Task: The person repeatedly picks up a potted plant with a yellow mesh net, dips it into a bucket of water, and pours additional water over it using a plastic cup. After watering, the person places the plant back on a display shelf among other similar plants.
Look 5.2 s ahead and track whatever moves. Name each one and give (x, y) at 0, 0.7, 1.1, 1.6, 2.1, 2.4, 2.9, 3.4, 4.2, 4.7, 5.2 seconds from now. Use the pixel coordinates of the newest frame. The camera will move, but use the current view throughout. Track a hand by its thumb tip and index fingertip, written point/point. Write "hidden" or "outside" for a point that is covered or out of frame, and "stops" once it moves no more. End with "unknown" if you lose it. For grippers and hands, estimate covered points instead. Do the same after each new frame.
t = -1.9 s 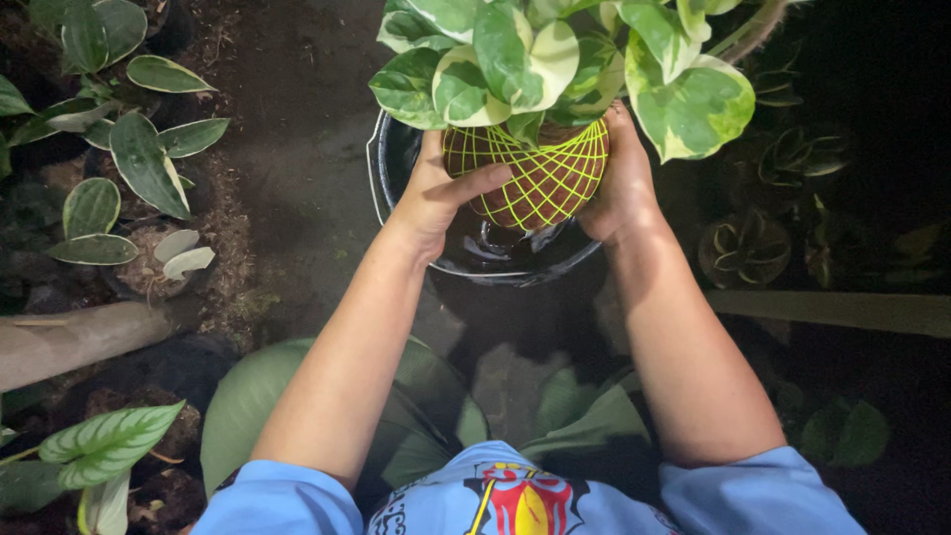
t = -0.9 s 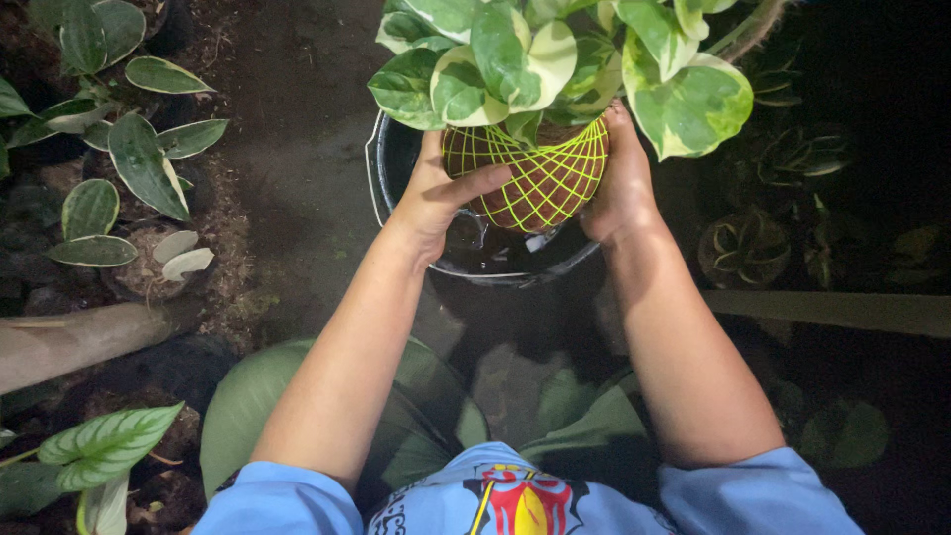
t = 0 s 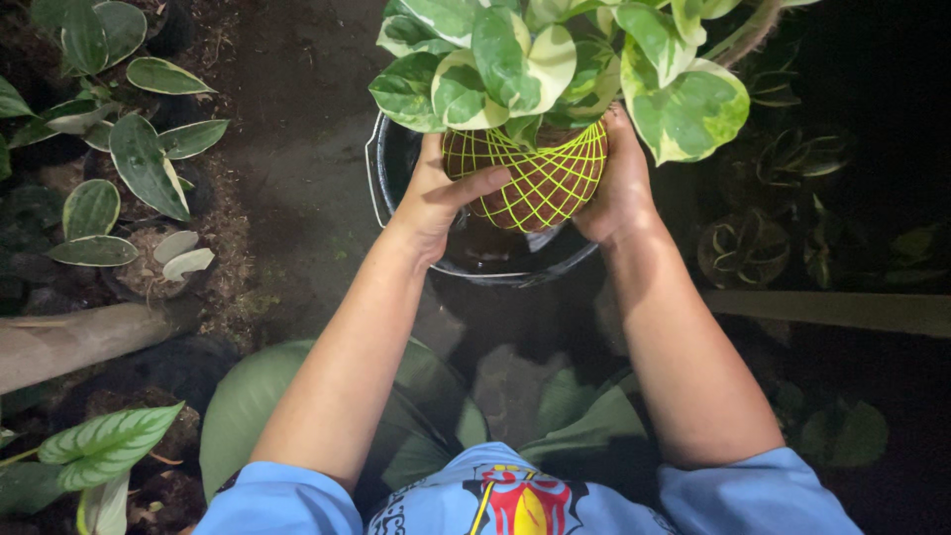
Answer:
variegated plant in yellow mesh net ball: (530, 126) (524, 130) (525, 128) (524, 122) (524, 120) (523, 120) (524, 119) (527, 131) (507, 219) (543, 254) hidden
left hand: (507, 178)/(474, 98) (503, 183)/(475, 104) (504, 179)/(470, 103) (501, 176)/(471, 115) (500, 175)/(467, 114) (499, 174)/(465, 117) (502, 169)/(470, 113) (504, 181)/(471, 111) (487, 257)/(474, 217) (491, 242)/(509, 223) unknown
right hand: (610, 103)/(553, 99) (607, 113)/(543, 115) (608, 115)/(556, 106) (600, 112)/(566, 93) (599, 112)/(558, 98) (600, 109)/(567, 90) (602, 108)/(554, 98) (605, 105)/(556, 99) (555, 184)/(531, 181) (603, 220)/(566, 208) unknown

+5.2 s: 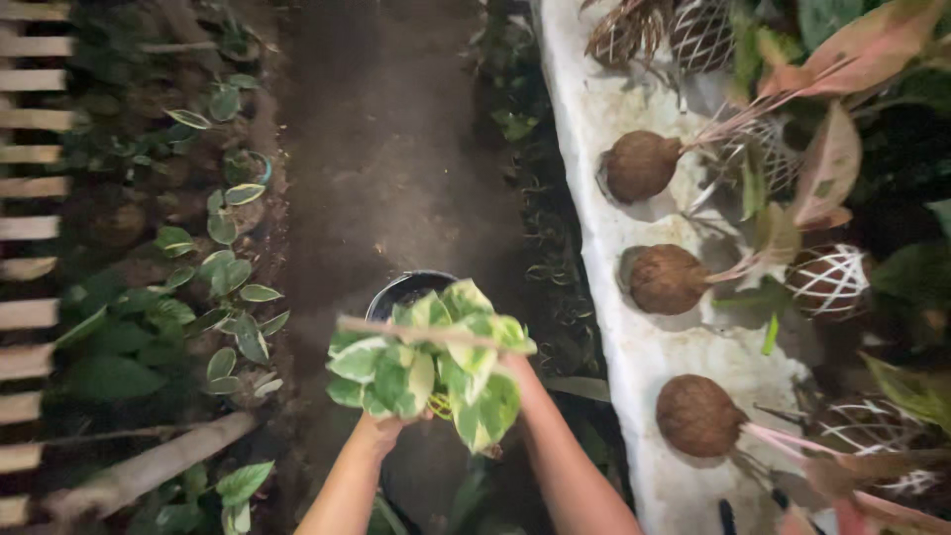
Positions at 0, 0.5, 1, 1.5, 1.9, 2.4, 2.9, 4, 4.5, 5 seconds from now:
variegated plant in yellow mesh net ball: (431, 367) (410, 345) (359, 341) (344, 434) outside (748, 350) (909, 349) outside outside outside
left hand: (433, 411)/(418, 354) (412, 393)/(371, 323) (359, 402)/(317, 314) (344, 471)/(312, 349) outside (703, 398)/(671, 323) (863, 404)/(837, 317) outside outside outside
right hand: (473, 330)/(458, 323) (475, 310)/(454, 283) (446, 367)/(452, 319) (442, 443)/(448, 372) outside (781, 410)/(793, 357) (912, 438)/(917, 404) (941, 323)/outside outside outside

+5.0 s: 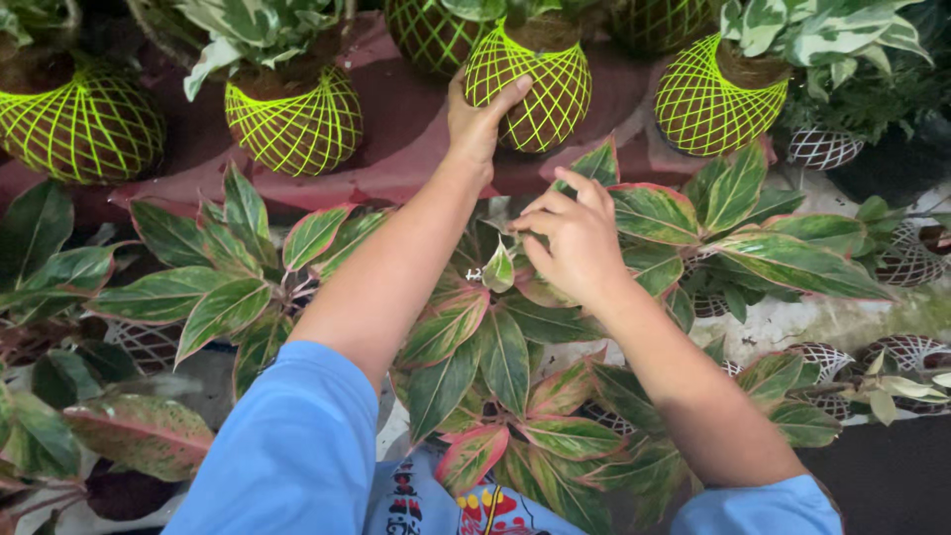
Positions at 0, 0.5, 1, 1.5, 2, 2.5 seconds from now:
variegated plant in yellow mesh net ball: (530, 71) (542, 76) (541, 77) (564, 54) hidden hidden
left hand: (524, 83)/(477, 61) (540, 102)/(486, 70) (538, 109)/(484, 76) (481, 135)/(437, 100) outside/(351, 521) outside
right hand: (529, 242)/(518, 230) (521, 243)/(511, 231) (518, 220)/(521, 194) (559, 180)/(556, 142) unknown

